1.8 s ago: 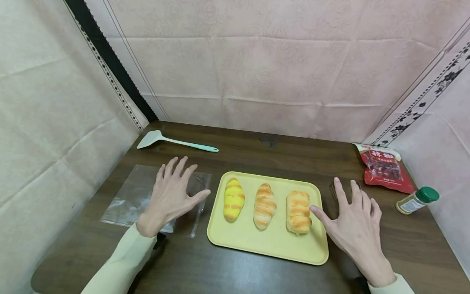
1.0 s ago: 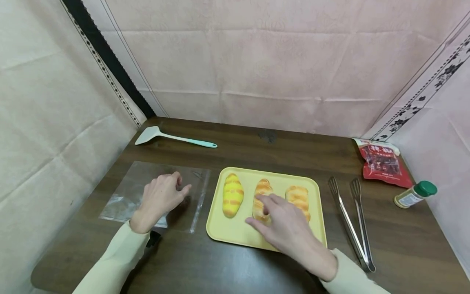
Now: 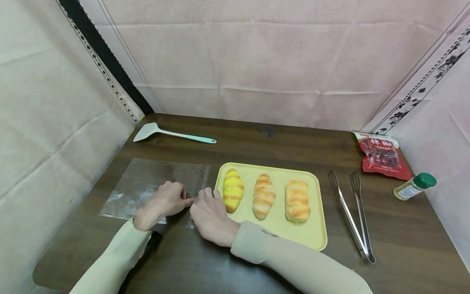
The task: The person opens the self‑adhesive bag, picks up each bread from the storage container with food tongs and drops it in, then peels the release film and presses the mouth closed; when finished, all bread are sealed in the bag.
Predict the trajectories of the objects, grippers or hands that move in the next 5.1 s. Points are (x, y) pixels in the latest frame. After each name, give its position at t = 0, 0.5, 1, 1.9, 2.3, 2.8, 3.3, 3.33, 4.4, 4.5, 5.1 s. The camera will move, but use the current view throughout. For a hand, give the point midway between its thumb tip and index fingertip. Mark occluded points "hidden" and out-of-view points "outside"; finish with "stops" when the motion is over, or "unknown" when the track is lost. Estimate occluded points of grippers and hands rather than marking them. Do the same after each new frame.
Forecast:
clear plastic self-adhesive bag: (153, 188) (153, 187) (156, 187) (154, 184) (155, 181) (156, 180) stops
left hand: (186, 202) (186, 206) (186, 202) (182, 197) (180, 194) (174, 190) (166, 197) (166, 197) (174, 196) stops
right hand: (196, 212) (195, 214) (194, 217) (194, 216) (192, 215) (190, 213) (190, 212) (189, 212) (190, 205) (191, 202) (265, 202)

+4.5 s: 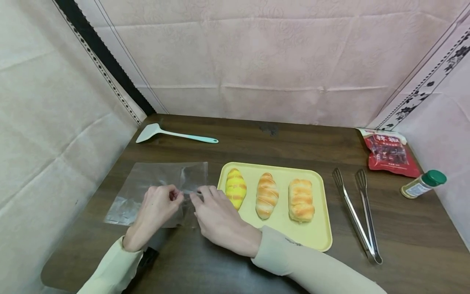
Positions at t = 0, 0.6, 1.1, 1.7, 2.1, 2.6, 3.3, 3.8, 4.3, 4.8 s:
metal food tongs: (360, 215) (360, 215) (360, 215) (359, 213) (360, 213) (364, 213) (304, 219) (261, 229) (257, 217) (257, 214)
right hand: (193, 203) (268, 202) (360, 210) (361, 215) (363, 219) (367, 216) (308, 228) (269, 236) (265, 225) (269, 235)

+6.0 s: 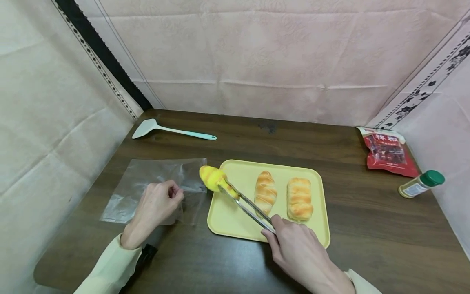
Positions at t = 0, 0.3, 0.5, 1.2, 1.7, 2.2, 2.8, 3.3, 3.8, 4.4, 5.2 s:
metal food tongs: (252, 212) (236, 212) (229, 211) (206, 198) (191, 183) (185, 179) (183, 180) (186, 179) (212, 189) (269, 219) (290, 240)
yellow striped bread: (217, 180) (201, 189) (193, 190) (168, 180) (157, 172) (153, 167) stops
right hand: (267, 235) (253, 232) (243, 228) (217, 210) (202, 199) (194, 193) (189, 191) (196, 196) (224, 206) (277, 241) (297, 258)

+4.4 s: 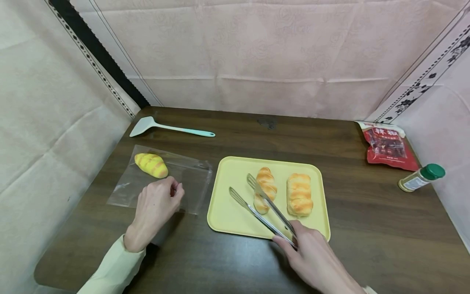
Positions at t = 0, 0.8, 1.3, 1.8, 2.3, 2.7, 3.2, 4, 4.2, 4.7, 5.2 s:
metal food tongs: (269, 216) (289, 236) (288, 228) (290, 225) (292, 224) (286, 222) (254, 211) (225, 196) (217, 191) (202, 183) (189, 182)
golden croissant-shaped bread: (265, 189) (265, 189) (263, 187) (264, 185) (262, 184) (252, 182) (213, 185) (185, 184) (176, 179) (159, 175) (144, 174)
right hand: (277, 237) (297, 254) (300, 251) (305, 250) (306, 249) (302, 247) (276, 232) (244, 209) (236, 202) (219, 192) (205, 188)

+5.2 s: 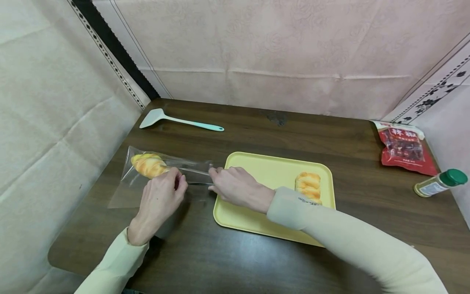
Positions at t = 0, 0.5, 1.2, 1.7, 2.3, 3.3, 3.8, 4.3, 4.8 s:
metal food tongs: (196, 176) (196, 178) (222, 182) (261, 199) (305, 218) hidden (334, 233) (338, 229) (338, 224)
right hand: (212, 183) (213, 182) (241, 193) (269, 214) (317, 244) unknown

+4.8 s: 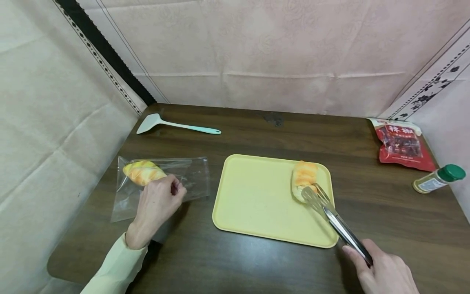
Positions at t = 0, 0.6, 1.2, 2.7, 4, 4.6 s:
metal food tongs: (339, 224) (303, 205) (262, 193) (216, 184) (214, 187) (224, 186)
rectangular golden bread: (304, 181) (263, 169) (221, 174) (180, 171) stops
right hand: (347, 246) (318, 229) (281, 211) (228, 197) (226, 199) (238, 200)

